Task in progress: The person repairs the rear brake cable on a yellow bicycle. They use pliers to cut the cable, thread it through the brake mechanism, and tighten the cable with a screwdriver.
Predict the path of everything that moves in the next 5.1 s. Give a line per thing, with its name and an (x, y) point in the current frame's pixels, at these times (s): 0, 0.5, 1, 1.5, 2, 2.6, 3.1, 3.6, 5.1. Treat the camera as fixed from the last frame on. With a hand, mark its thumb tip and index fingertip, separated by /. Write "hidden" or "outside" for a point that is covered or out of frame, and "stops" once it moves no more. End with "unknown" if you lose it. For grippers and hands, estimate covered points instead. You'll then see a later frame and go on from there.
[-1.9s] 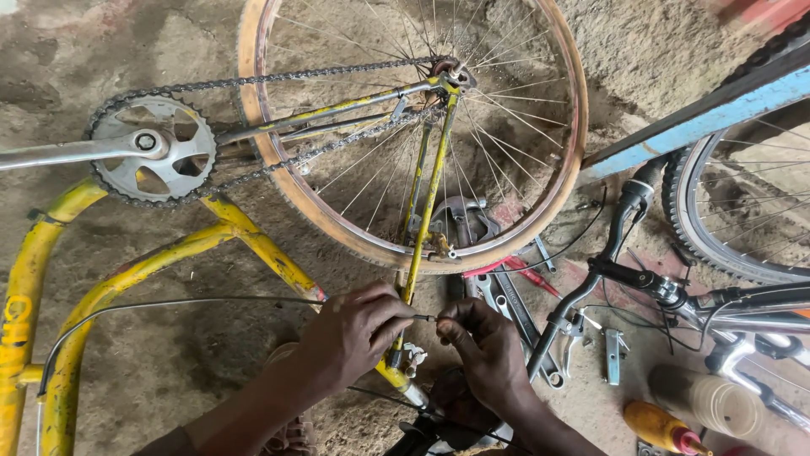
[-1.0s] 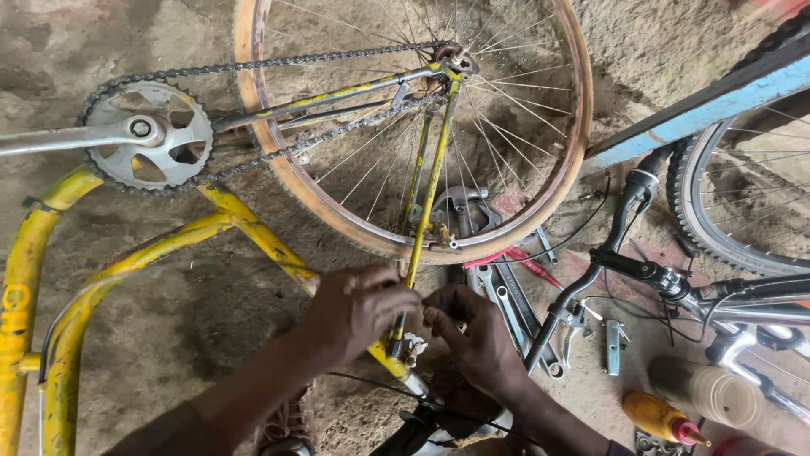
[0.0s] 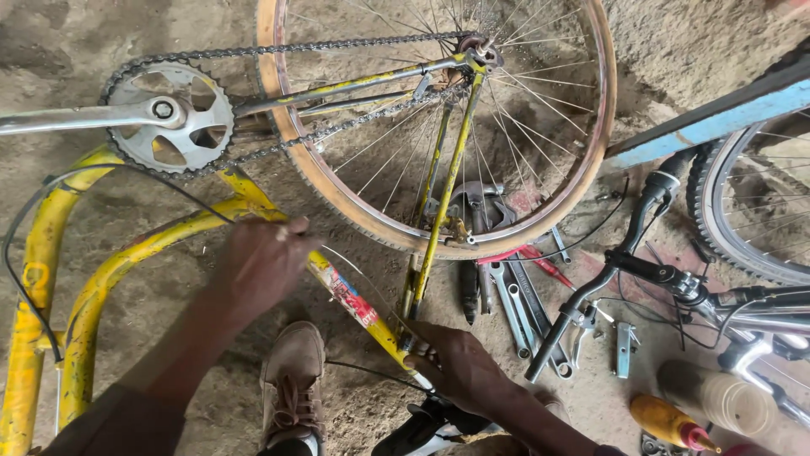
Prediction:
black brake cable with steel inner wire: (133, 167) (99, 169) (124, 164) (149, 168) (183, 179) (208, 231) (215, 270) (232, 272) (225, 242)
left hand: (297, 234)/(290, 247) (260, 233)/(271, 232) (264, 241)/(274, 217) (278, 251)/(303, 230) (328, 264)/(351, 251) (388, 298)/(386, 307) (377, 288)/(379, 289) (378, 299)/(383, 296) (367, 266)/(376, 273)
right hand: (413, 360)/(409, 330) (461, 322)/(464, 307) (465, 320)/(465, 307) (467, 319)/(466, 309) (453, 322)/(446, 300) (479, 335)/(479, 329) (513, 331)/(508, 323) (456, 328)/(458, 333) (465, 296)/(463, 302)

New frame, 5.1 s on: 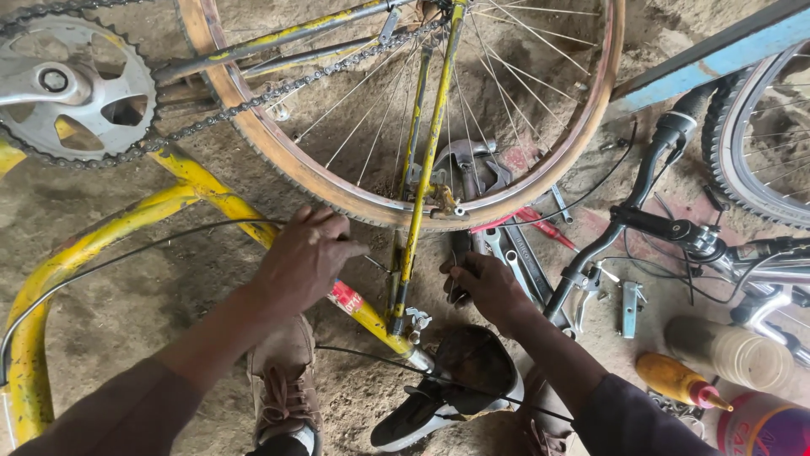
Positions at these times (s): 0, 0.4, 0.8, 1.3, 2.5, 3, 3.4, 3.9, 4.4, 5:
black brake cable with steel inner wire: (171, 238) (166, 216) (171, 193) (19, 180) (100, 163) (110, 163) (109, 164) (115, 166) (125, 175) (156, 225)
left hand: (341, 249)/(353, 254) (369, 280)/(366, 253) (359, 256)/(361, 252) (296, 227)/(284, 220) (320, 241)/(304, 236) (322, 245)/(312, 241) (323, 247)/(312, 242) (328, 252)/(315, 247) (331, 268)/(324, 259) (379, 283)/(382, 272)
right hand: (453, 271)/(451, 277) (464, 294)/(456, 299) (461, 295)/(460, 291) (418, 286)/(416, 280) (408, 285)/(414, 277) (411, 282)/(420, 268) (409, 290)/(418, 278) (404, 299)/(415, 285) (402, 304)/(418, 292) (406, 304)/(419, 292)

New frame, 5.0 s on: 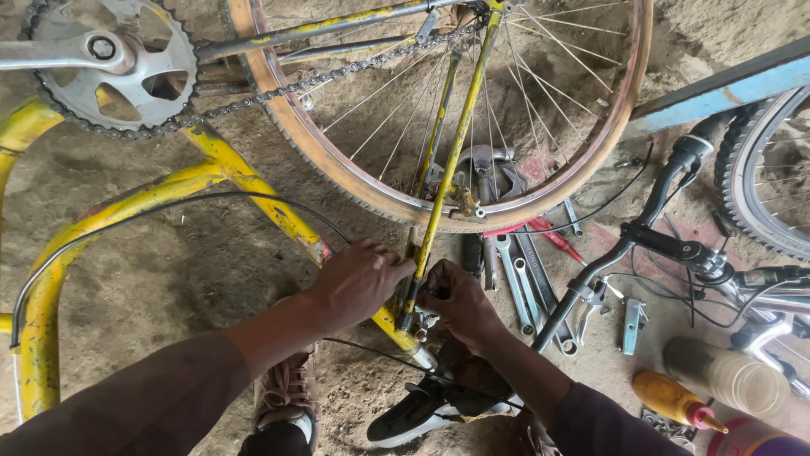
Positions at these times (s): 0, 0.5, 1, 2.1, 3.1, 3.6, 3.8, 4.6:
black brake cable with steel inner wire: (184, 200) (183, 200) (180, 205) (189, 214) (188, 215) (177, 212) stops
left hand: (394, 278)/(397, 268) (395, 277)/(396, 269) (407, 274)/(399, 269) (404, 286)/(391, 283) (394, 289)/(386, 281) stops
right hand: (418, 302)/(432, 291) (414, 301)/(429, 291) (414, 317)/(422, 299) (418, 321)/(421, 307) (422, 335)/(423, 339) (422, 338)/(423, 337) (426, 339)/(426, 336) (420, 335)/(419, 339)

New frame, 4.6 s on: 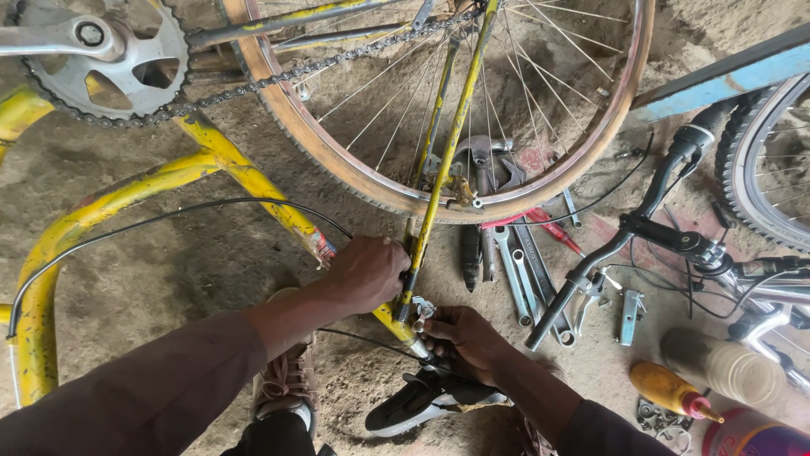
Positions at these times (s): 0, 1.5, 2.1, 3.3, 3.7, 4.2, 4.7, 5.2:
black brake cable with steel inner wire: (184, 209) (180, 189) (170, 177) (167, 179) (170, 181) (173, 184) (173, 190) (173, 192)
left hand: (394, 277)/(384, 275) (391, 266)/(391, 256) (394, 243)/(390, 241) (395, 245)/(395, 243) (398, 259)/(391, 257) (402, 267)/(393, 260) (395, 272)/(387, 267) (391, 268)/(374, 262)
right hand: (422, 328)/(422, 331) (439, 285)/(437, 282) (422, 279)/(430, 279) (416, 281)/(427, 290) (415, 290)/(426, 297) (412, 287)/(420, 296) (447, 288)/(448, 292) (424, 333)/(425, 334)

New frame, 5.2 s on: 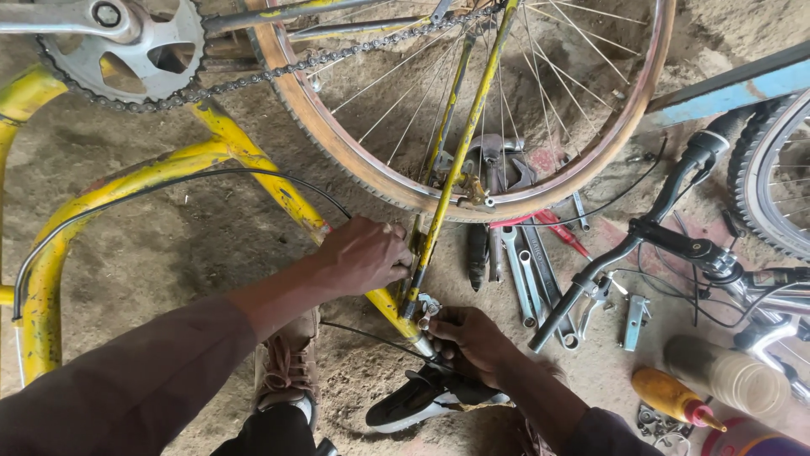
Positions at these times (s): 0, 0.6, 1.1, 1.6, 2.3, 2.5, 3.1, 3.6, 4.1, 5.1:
black brake cable with steel inner wire: (184, 177) (182, 177) (183, 178) (212, 173) (258, 174) (282, 177) (278, 170) (226, 171) (166, 183) (159, 194)
red-handled screwdriver: (564, 233) (564, 233) (564, 233) (564, 233) (564, 233) (564, 233) (572, 228) (565, 234) (590, 249) (430, 257)
left hand: (399, 263)/(381, 256) (409, 270)/(390, 259) (409, 270)/(404, 262) (404, 270)/(396, 259) (408, 275)/(407, 267) (408, 277)/(407, 268) (408, 273)/(404, 266) (410, 274)/(402, 260) (393, 267)/(380, 260) (404, 265)/(398, 263)
right hand: (429, 329)/(430, 330) (441, 321)/(419, 308) (448, 317)/(411, 306) (483, 298)/(479, 298) (571, 273)/(567, 262) (580, 259)/(588, 243) (579, 239)/(587, 228) (564, 247)/(565, 228) (550, 262)/(558, 252) (400, 278)/(397, 267)

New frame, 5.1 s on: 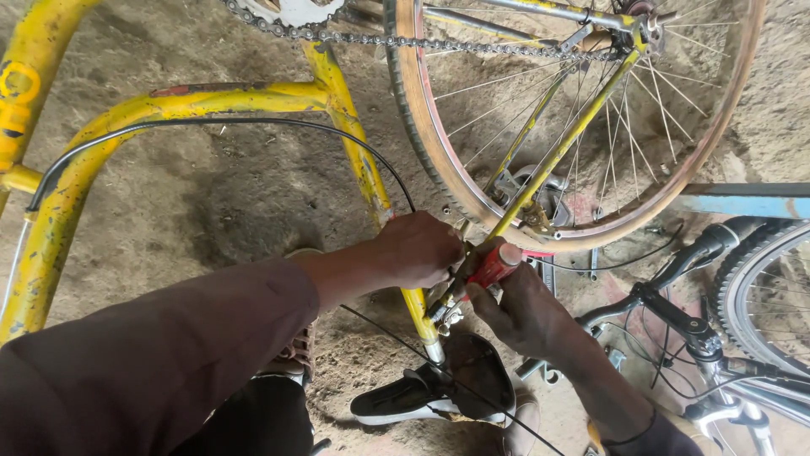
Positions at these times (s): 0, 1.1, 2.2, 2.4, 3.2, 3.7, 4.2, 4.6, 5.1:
black brake cable with steel inner wire: (234, 120) (270, 125) (283, 136) (286, 129) (296, 134) (301, 132) stops
red-handled screwdriver: (486, 275) (563, 295) (594, 309) stops
right hand: (463, 288)/(461, 275) (569, 299)/(548, 288) (441, 343)/(450, 344) (462, 342)/(468, 345) (485, 326)/(483, 330) (468, 329)/(468, 331) (458, 337)/(458, 339) (462, 333)/(459, 329) (468, 306)/(466, 309)

